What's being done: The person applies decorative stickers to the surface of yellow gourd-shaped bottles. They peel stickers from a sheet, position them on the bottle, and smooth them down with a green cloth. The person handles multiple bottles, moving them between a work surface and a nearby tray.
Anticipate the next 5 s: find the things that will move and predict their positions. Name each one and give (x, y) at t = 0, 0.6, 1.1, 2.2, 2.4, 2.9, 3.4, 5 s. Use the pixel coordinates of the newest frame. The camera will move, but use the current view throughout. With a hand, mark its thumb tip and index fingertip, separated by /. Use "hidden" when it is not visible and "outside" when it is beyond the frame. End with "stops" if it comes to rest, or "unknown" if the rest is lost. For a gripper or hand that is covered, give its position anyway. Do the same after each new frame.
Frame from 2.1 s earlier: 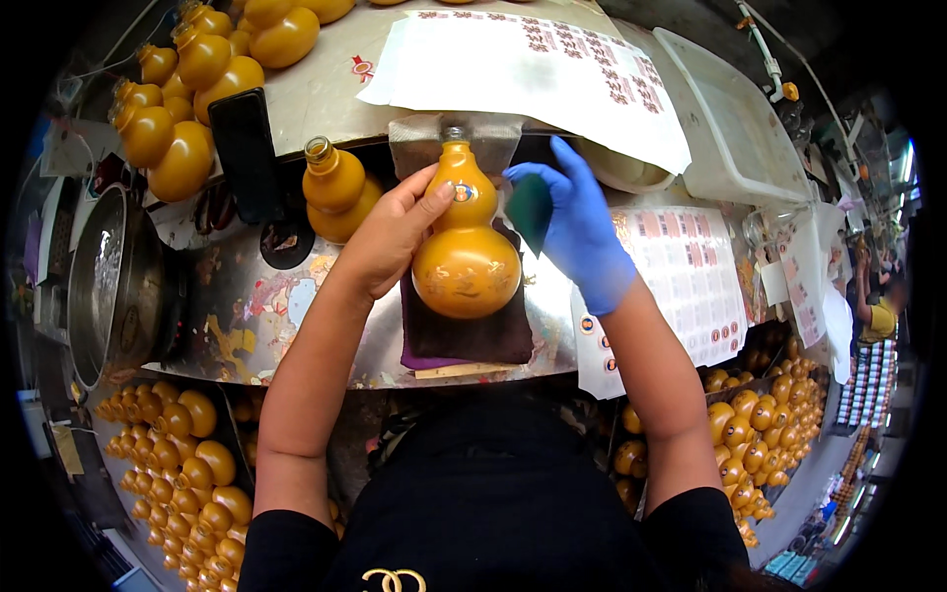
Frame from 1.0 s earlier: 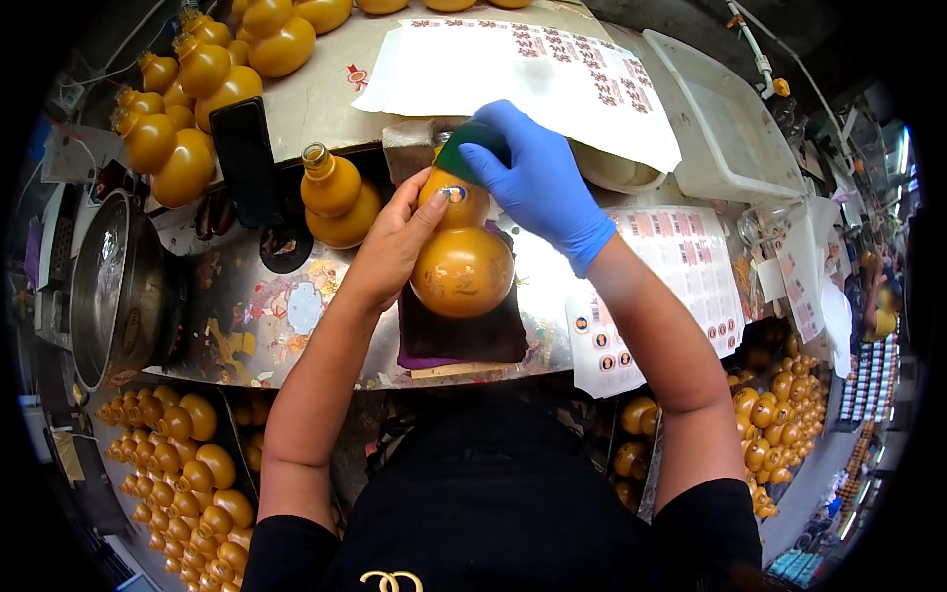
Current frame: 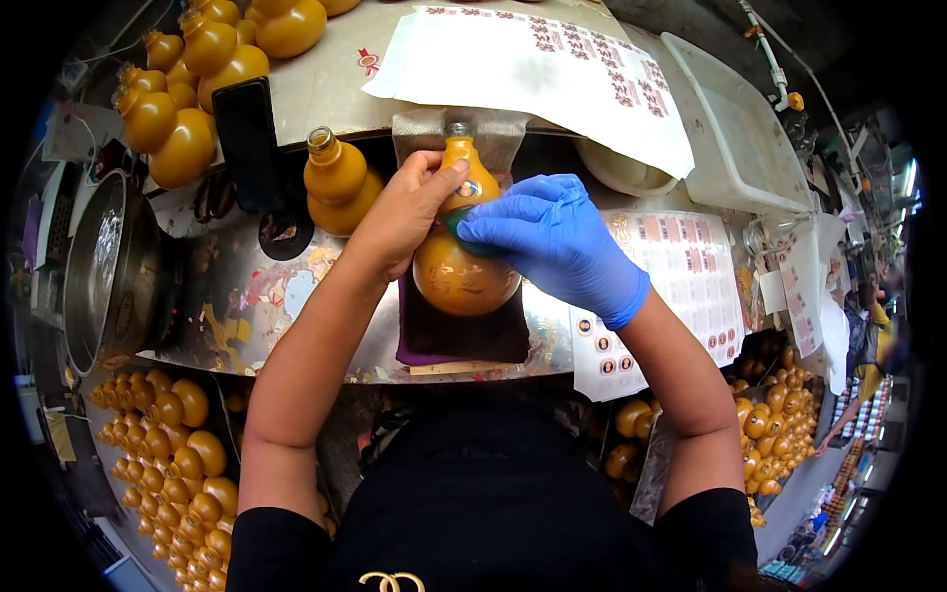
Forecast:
yellow gourd-shaped bottle: (465, 240) (464, 238) (464, 234) (698, 446) stops
yellow gourd-shaped bottle: hidden hidden hidden outside outside outside outside (105, 268)
flat green squeegee: (471, 231) (491, 152) (476, 221) (687, 472) (679, 471) hidden hidden hidden
left hand: (463, 159)/(463, 163) (452, 165)/(462, 163) (428, 157)/(454, 158) (616, 346)/(631, 245) (580, 333)/(605, 249) outside outside (94, 268)/(93, 260)
right hand: (491, 250)/(475, 236) (488, 149)/(491, 135) (495, 242)/(477, 229) (721, 440)/(720, 443) (708, 433)/(713, 433) (682, 410)/(688, 401) (654, 374)/(655, 365) (555, 337)/(548, 330)

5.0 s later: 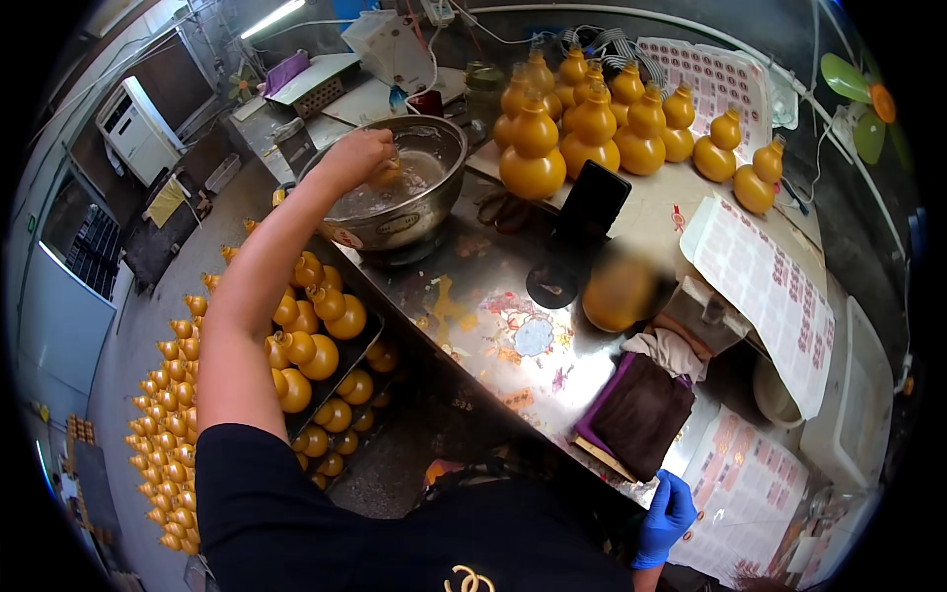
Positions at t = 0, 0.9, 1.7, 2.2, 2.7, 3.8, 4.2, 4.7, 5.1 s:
yellow gourd-shaped bottle: (388, 175) (362, 151) (679, 368) (664, 361) (664, 358) (672, 370) stops
flat green squeegee: hidden hidden (661, 466) (658, 536) (678, 538) (687, 577) (703, 493) (686, 460) (681, 465)
clear sticker with barcode: hidden hidden hidden hidden (713, 462) (715, 538) (698, 425) (675, 403) (673, 396)
left hand: (383, 165)/(385, 160) (325, 105)/(315, 107) (658, 384)/(684, 334) (638, 404)/(673, 345) (640, 404)/(668, 343) (635, 413)/(676, 359) (640, 412)/(676, 354) (637, 415)/(666, 345) (668, 403)/(663, 339)
right hand: (664, 484)/(663, 476) (657, 479)/(656, 469) (668, 406)/(704, 372) (695, 495)/(715, 477) (708, 515)/(721, 483) (724, 540)/(722, 540) (707, 434)/(705, 431) (678, 402)/(679, 399) (696, 394)/(701, 377)

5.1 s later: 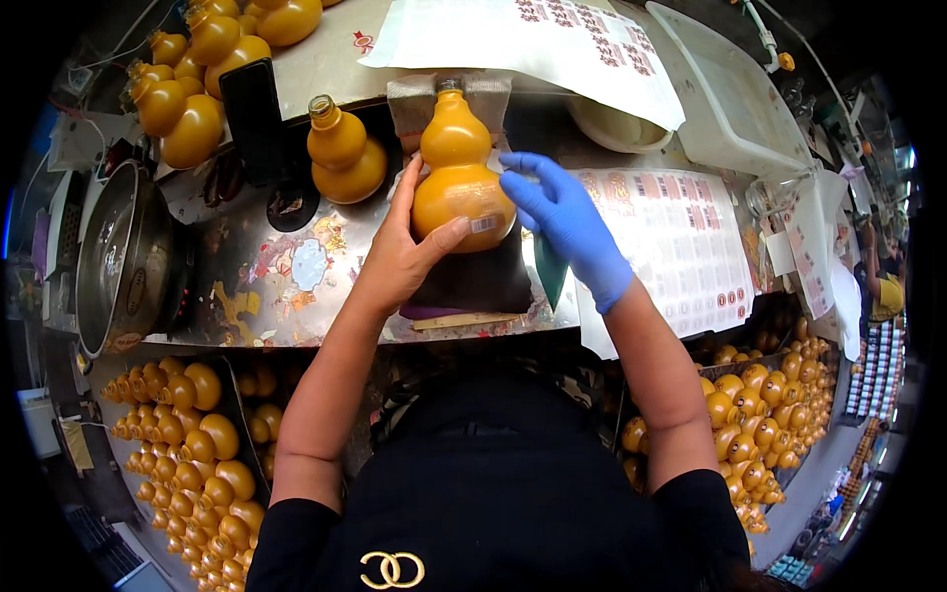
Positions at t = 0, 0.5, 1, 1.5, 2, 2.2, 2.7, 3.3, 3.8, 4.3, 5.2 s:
flat green squeegee: (550, 269) (540, 287) (532, 285) (537, 293) (548, 230) (500, 251) (543, 246) (486, 287) (539, 284) (550, 255) (537, 261)
left hand: (468, 222)/(424, 161) (454, 212)/(426, 161) (453, 195)/(437, 159) (465, 226)/(429, 161) (453, 219)/(422, 157) (456, 222)/(420, 159) (433, 203)/(421, 161) (471, 196)/(427, 142) (456, 170)/(430, 142) (444, 175)/(430, 150) (445, 168)/(430, 147)
right hand: (496, 189)/(500, 166) (488, 212)/(492, 185) (488, 203)/(493, 185) (486, 225)/(494, 185) (561, 211)/(546, 196) (495, 256)/(515, 221) (520, 254)/(541, 221) (481, 297)/(475, 267) (504, 194)/(505, 193) (483, 185)/(483, 190) (494, 177)/(480, 188)

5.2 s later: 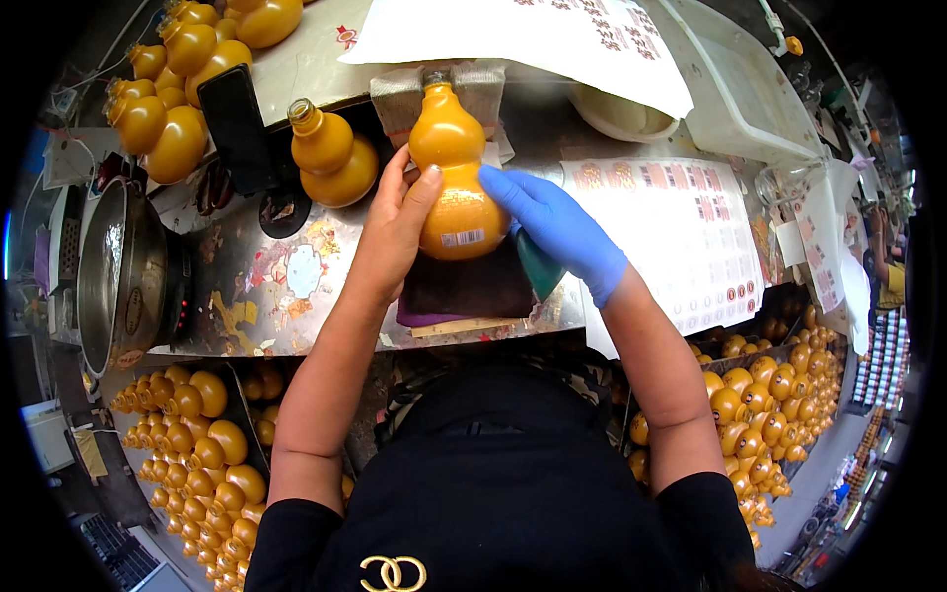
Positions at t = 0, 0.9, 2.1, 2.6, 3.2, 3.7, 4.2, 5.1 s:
flat green squeegee: (539, 263) (518, 227) (501, 184) (470, 165) (504, 194) (500, 182) (505, 179) (415, 263)
left hand: (436, 170)/(422, 145) (435, 185)/(417, 147) (454, 225)/(416, 156) (452, 229)/(417, 161) (443, 183)/(422, 145) (425, 175)/(419, 145) (433, 178)/(426, 141) (427, 172)/(453, 150)
right hand: (489, 176)/(477, 185) (521, 208)/(547, 187) (498, 180)/(489, 143) (468, 168)/(446, 137) (500, 173)/(507, 143) (490, 180)/(496, 146) (505, 173)/(512, 144) (440, 285)/(409, 253)

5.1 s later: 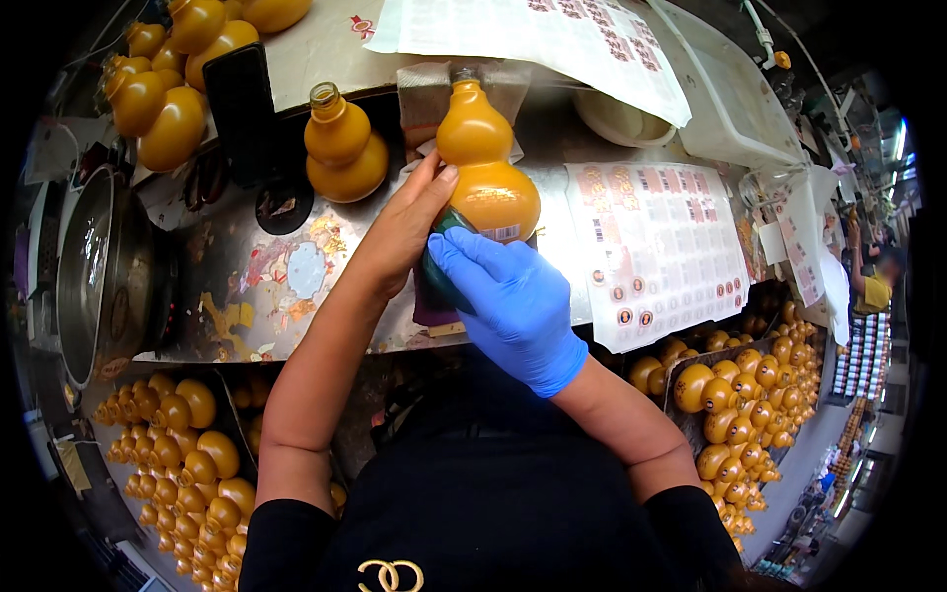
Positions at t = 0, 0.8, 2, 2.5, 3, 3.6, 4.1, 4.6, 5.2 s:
flat green squeegee: (444, 259) (511, 154) (628, 125) (654, 187) (634, 187) (612, 247) (585, 309) (561, 281) (555, 279)
gold character sticker: hidden hidden (617, 46) (610, 79) (605, 110) (483, 203) (482, 201) stops
left hand: (452, 167)/(471, 147) (431, 170)/(440, 151) (477, 245)/(443, 162) (483, 251)/(438, 168) (487, 250)/(434, 160) (484, 253)/(425, 156) (447, 202)/(426, 161) (462, 223)/(432, 168) (459, 217)/(436, 170)
right hand: (466, 281)/(442, 248) (515, 157)/(507, 121) (635, 70)/(623, 48) (637, 128)/(629, 72) (621, 129)/(619, 111) (542, 252)/(515, 181) (548, 221)/(556, 174) (513, 211)/(501, 181) (511, 200)/(502, 174)

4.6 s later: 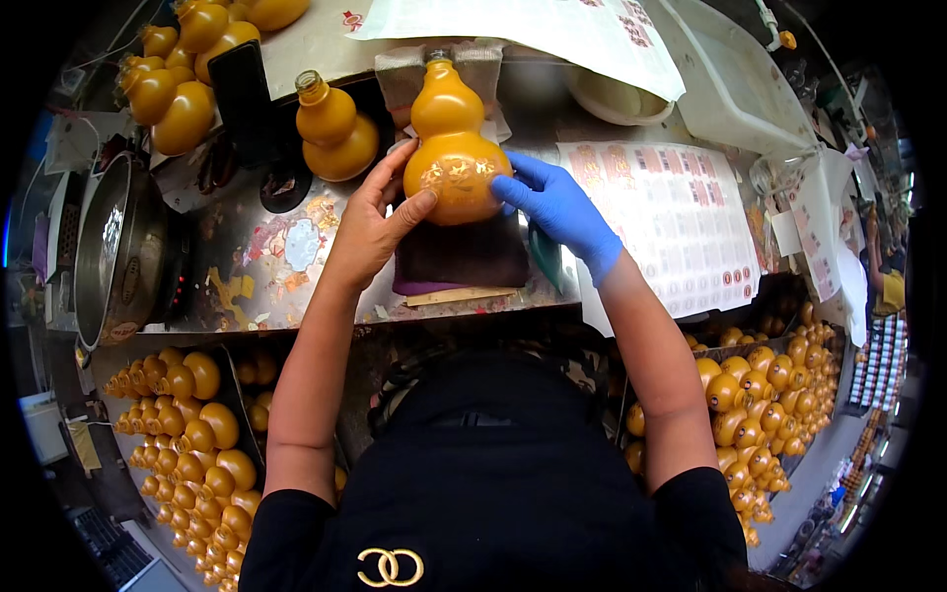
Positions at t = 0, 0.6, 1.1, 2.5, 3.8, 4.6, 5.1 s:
flat green squeegee: (545, 256) (538, 254) (540, 251) (541, 204) (436, 262) (535, 236) (538, 219)
left hand: (435, 193)/(415, 146) (432, 188)/(418, 148) (432, 192)/(417, 147) (434, 191)/(415, 135) (408, 164)/(416, 138) (419, 170)/(419, 147) (430, 153)/(434, 140)
right hand: (489, 183)/(486, 158) (487, 172)/(486, 151) (485, 184)/(487, 152) (559, 177)/(540, 173) (455, 258)/(439, 231) (494, 159)/(476, 172) (487, 144)/(472, 170)

